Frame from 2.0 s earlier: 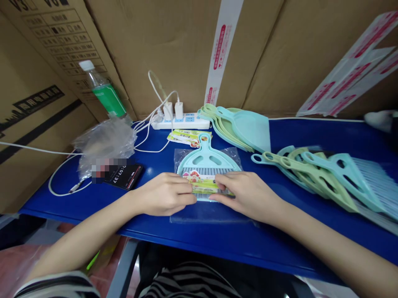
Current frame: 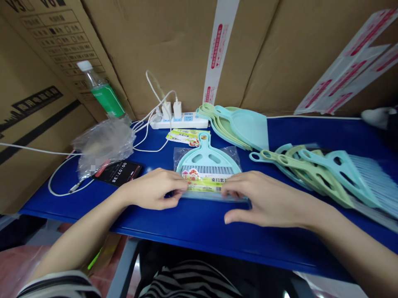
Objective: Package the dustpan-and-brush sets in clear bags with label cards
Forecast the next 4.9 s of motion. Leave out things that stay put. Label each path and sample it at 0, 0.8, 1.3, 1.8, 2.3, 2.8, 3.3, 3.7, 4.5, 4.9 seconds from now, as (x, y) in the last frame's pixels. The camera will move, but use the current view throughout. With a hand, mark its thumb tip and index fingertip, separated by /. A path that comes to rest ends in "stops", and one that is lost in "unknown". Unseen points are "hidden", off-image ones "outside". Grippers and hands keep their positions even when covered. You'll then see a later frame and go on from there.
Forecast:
left hand: (180, 194)/(174, 203) (190, 190)/(185, 196) (190, 190)/(184, 197) (188, 188)/(184, 195) (182, 181)/(186, 185) (179, 181)/(194, 184) (180, 181)/(196, 181) stops
right hand: (219, 217)/(228, 206) (234, 210)/(225, 205) (231, 192)/(224, 197) (230, 185)/(225, 188) (234, 185)/(216, 185) (237, 180)/(213, 173) (240, 172)/(218, 170) (225, 184)/(206, 184) stops

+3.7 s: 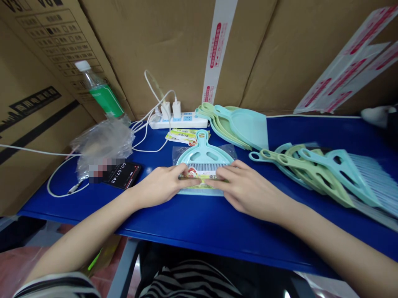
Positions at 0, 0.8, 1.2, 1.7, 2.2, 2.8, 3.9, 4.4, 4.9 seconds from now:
left hand: (180, 183)/(199, 181) (178, 180)/(198, 180) (178, 181)/(198, 180) (179, 180)/(197, 180) (180, 181)/(199, 179) (170, 175)/(188, 180) (176, 177)/(175, 180) (173, 178)/(176, 179) (171, 179)/(173, 179)
right hand: (225, 184)/(205, 184) (227, 182)/(208, 186) (227, 182)/(207, 185) (227, 183)/(206, 184) (226, 183)/(204, 183) (240, 178)/(222, 185) (236, 176)/(243, 183) (239, 179)/(243, 179) (239, 178)/(242, 181)

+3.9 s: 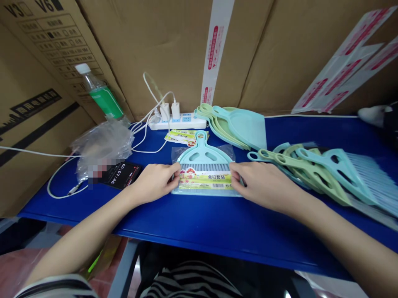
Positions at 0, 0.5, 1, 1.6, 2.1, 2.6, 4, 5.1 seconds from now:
left hand: (175, 177)/(174, 180) (173, 179)/(175, 179) (171, 179)/(172, 180) (183, 185)/(199, 181) (182, 185)/(197, 181) (182, 185)/(195, 181) (174, 175)/(176, 181) (175, 177)/(177, 179)
right hand: (235, 176)/(241, 183) (238, 178)/(241, 179) (238, 178)/(240, 181) (218, 185)/(203, 184) (219, 185)/(203, 185) (224, 184)/(208, 186) (237, 175)/(241, 189) (231, 170)/(231, 176)

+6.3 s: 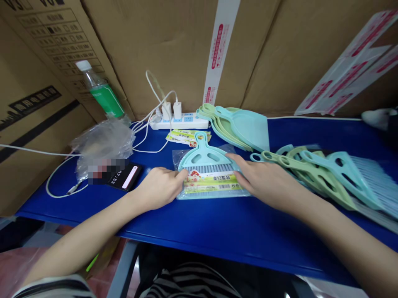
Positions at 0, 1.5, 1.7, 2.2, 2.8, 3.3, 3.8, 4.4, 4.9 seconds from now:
left hand: (180, 180)/(178, 183) (179, 185)/(181, 185) (179, 185)/(181, 185) (180, 186)/(183, 188) (172, 171)/(176, 171) (178, 173)/(179, 168) (178, 172)/(179, 168) (175, 174)/(180, 171) (178, 182)/(180, 183)
right hand: (236, 169)/(226, 156) (239, 172)/(231, 152) (238, 171)/(235, 156) (238, 167)/(230, 152) (239, 169)/(231, 156) (236, 170)/(229, 158) (259, 154)/(257, 151) (236, 165)/(240, 169) (228, 173)/(228, 173)

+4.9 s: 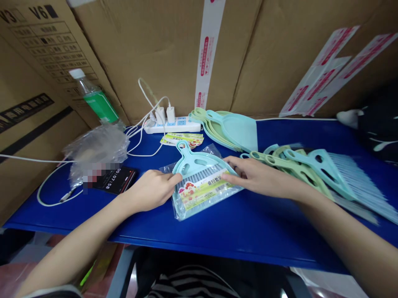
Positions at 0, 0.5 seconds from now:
left hand: (172, 184)/(174, 185) (179, 192)/(184, 192)
right hand: (218, 174)/(220, 174) (221, 153)/(212, 150)

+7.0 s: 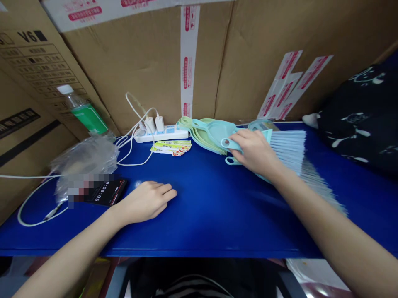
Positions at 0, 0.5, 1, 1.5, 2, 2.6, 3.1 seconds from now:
light blue hand brush: (267, 147) (262, 149) (261, 147) (245, 153) (226, 164) (220, 175) (215, 181)
light blue dustpan: (221, 133) (221, 133) (219, 133) (200, 142) (186, 159) (204, 194) (208, 208)
left hand: (166, 198)/(170, 201) (166, 197)/(169, 201) (165, 198)/(169, 201) (167, 191)/(178, 187) (159, 175)/(174, 169) (169, 195)/(182, 198) (176, 198)/(188, 200)
right hand: (230, 147)/(225, 146) (229, 151)/(220, 151) (230, 150)/(218, 150) (218, 162)/(205, 165) (205, 179)/(193, 182) (191, 202)/(180, 187) (184, 209)/(187, 195)

